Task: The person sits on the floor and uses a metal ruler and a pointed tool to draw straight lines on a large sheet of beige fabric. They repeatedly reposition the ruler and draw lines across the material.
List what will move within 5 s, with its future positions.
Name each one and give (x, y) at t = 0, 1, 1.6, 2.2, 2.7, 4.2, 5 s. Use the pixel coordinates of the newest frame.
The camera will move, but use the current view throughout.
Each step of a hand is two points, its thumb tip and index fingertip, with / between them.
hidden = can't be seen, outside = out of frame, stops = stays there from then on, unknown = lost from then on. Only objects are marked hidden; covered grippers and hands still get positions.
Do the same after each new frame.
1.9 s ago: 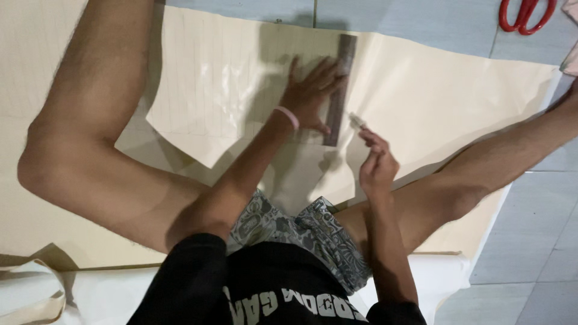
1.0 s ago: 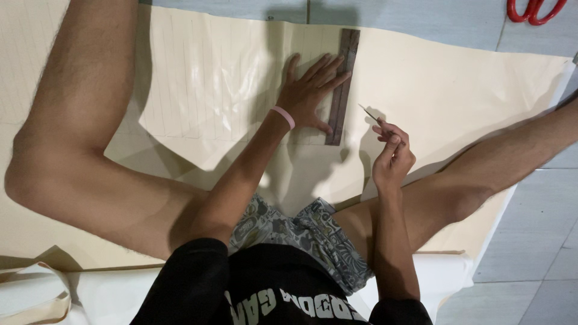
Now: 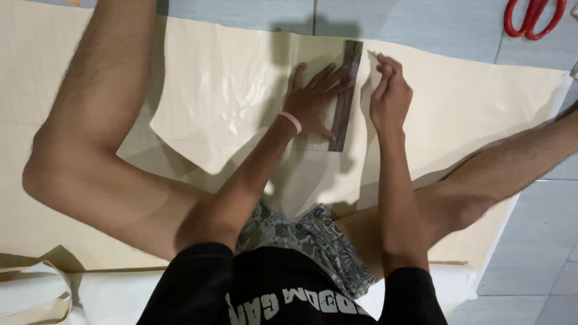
dark metal ruler: (345, 96) (351, 93) (346, 96) (364, 98) (363, 99) (357, 96) (358, 94)
thin pointed marking tool: (376, 57) (360, 144) (346, 156) (395, 126) (393, 130) (352, 157) (385, 101)
left hand: (329, 143)/(351, 82) (336, 141)/(356, 76) (331, 142)/(346, 74) (346, 146)/(370, 84) (346, 148)/(368, 84) (341, 144)/(362, 83) (343, 140)/(358, 69)
right hand: (387, 69)/(383, 62) (376, 149)/(368, 144) (354, 168)/(347, 159) (421, 147)/(409, 135) (418, 147)/(404, 137) (363, 168)/(356, 156) (394, 110)/(382, 102)

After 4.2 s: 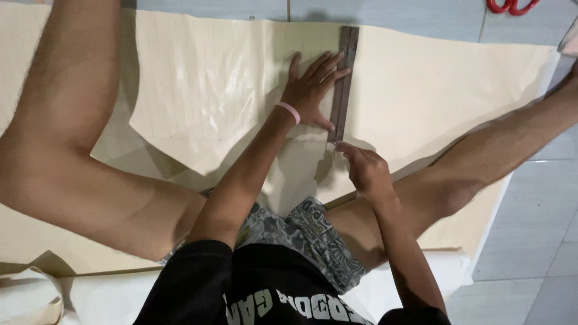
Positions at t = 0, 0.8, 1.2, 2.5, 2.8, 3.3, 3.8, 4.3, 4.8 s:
dark metal ruler: (342, 84) (343, 81) (344, 82) (363, 84) stops
thin pointed marking tool: (338, 145) (368, 86) (346, 135) (381, 114) (386, 106) (382, 64) (365, 142) (369, 142) (374, 70)
left hand: (329, 133)/(346, 70) (331, 129)/(340, 56) (332, 131)/(340, 57) (348, 137)/(369, 73) (350, 135)/(371, 71) (348, 133)/(370, 70) (348, 132)/(370, 70) (347, 132)/(369, 70) (345, 129)/(358, 57)
right hand: (350, 155)/(341, 144) (377, 95)/(365, 87) (350, 142)/(340, 129) (406, 122)/(394, 117) (409, 115)/(398, 110) (388, 80)/(382, 67) (377, 152)/(368, 141) (385, 149)/(375, 141) (383, 82)/(377, 76)

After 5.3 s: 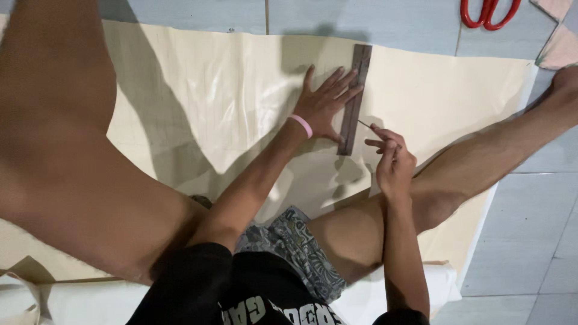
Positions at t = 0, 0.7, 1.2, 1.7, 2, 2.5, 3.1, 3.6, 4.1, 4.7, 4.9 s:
dark metal ruler: (354, 99) (356, 97) (357, 96) (358, 96) (358, 96) (357, 95) (357, 93) (359, 90) (355, 89) (368, 92) (368, 93)
thin pointed marking tool: (368, 126) (375, 125) (374, 126) (375, 125) (375, 123) (389, 56) (348, 155) (382, 100) (359, 145) (384, 125) (384, 126)
left hand: (338, 148)/(360, 86) (342, 146)/(362, 82) (341, 147)/(363, 83) (342, 146)/(364, 82) (341, 147)/(364, 82) (341, 144)/(362, 83) (342, 141)/(363, 79) (344, 138)/(360, 66) (340, 137)/(354, 65) (354, 144)/(374, 77) (353, 145)/(374, 78)
right hand: (391, 138)/(382, 130) (403, 137)/(390, 130) (402, 135)/(389, 130) (402, 133)/(390, 128) (401, 132)/(389, 127) (400, 66)/(394, 59) (365, 167)/(356, 159) (396, 109)/(385, 106) (371, 158)/(360, 142) (412, 137)/(399, 129) (412, 137)/(400, 129)

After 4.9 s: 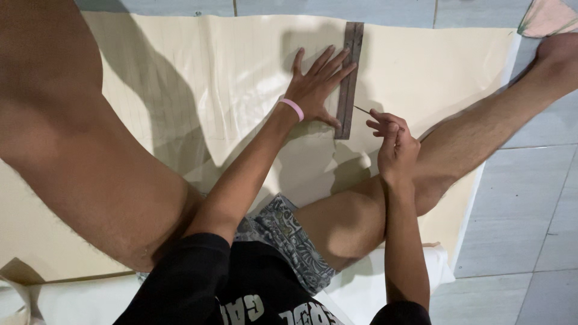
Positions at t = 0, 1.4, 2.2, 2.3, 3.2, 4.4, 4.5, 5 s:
dark metal ruler: (349, 80) (347, 79) (344, 80) (343, 79) (347, 82) (372, 100) (371, 107) (384, 106)
thin pointed marking tool: (365, 111) (379, 54) (338, 140) (339, 140) (390, 140) hidden hidden hidden
left hand: (337, 134)/(354, 64) (334, 131)/(351, 64) (331, 131)/(350, 65) (332, 130)/(351, 63) (339, 133)/(349, 57) (365, 171)/(373, 131) (356, 177)/(368, 139) (327, 183)/(333, 156)
right hand: (392, 120)/(381, 114) (399, 64)/(389, 59) (353, 151)/(345, 141) (355, 150)/(346, 141) (392, 155)/(391, 129) outside outside outside

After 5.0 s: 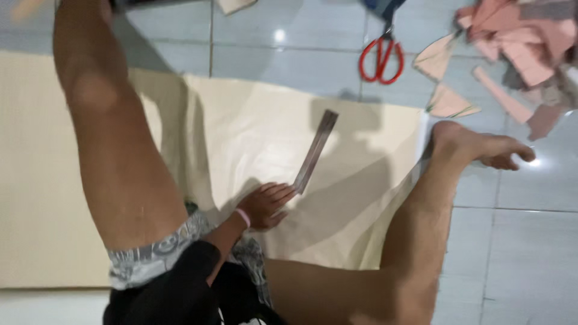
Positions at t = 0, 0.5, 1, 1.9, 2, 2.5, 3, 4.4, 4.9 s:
dark metal ruler: (315, 152) (315, 152) (315, 152) (311, 138) stops
left hand: (285, 214)/(292, 191) (295, 214)/(304, 188) (300, 152)/(303, 145) (302, 172)/(308, 130) (302, 173)/(308, 130) (302, 173)/(309, 131) (302, 175)/(309, 132) (305, 172)/(322, 119) (306, 180)/(321, 120)
right hand: (533, 159)/(512, 161) (502, 91)/(529, 133) (524, 94)/(569, 85) (309, 188)/(321, 152) (309, 190)/(321, 154) (306, 191)/(319, 154) (307, 192)/(320, 155) (328, 154)/(322, 143) (330, 194)/(318, 189)

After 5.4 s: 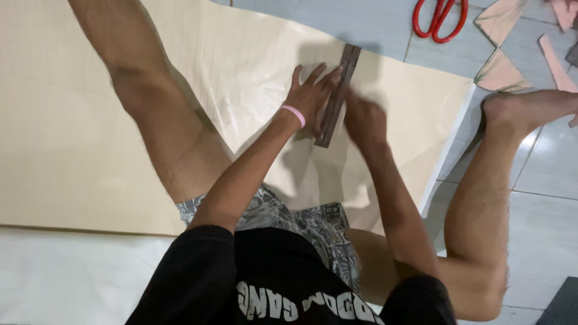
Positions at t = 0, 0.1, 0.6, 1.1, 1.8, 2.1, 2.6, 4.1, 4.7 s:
dark metal ruler: (338, 96) (337, 96) (350, 101) (348, 102) (349, 102) (349, 102) (349, 102) (364, 105) (363, 105)
thin pointed marking tool: (349, 145) (352, 143) (370, 135) (368, 134) (369, 132) (379, 109) (356, 110) (380, 128) (387, 130)
left hand: (317, 139)/(338, 73) (316, 141)/(337, 75) (329, 149)/(359, 90) (327, 151)/(354, 90) (327, 152)/(355, 92) (327, 151)/(354, 92) (328, 148)/(354, 91) (340, 150)/(370, 92) (339, 153)/(368, 93)
right hand: (354, 106)/(345, 91) (336, 139)/(327, 129) (394, 143)/(382, 139) (393, 139)/(381, 135) (393, 136)/(380, 134) (397, 116)/(388, 111) (361, 124)/(357, 112) (395, 144)/(388, 134) (406, 141)/(398, 135)

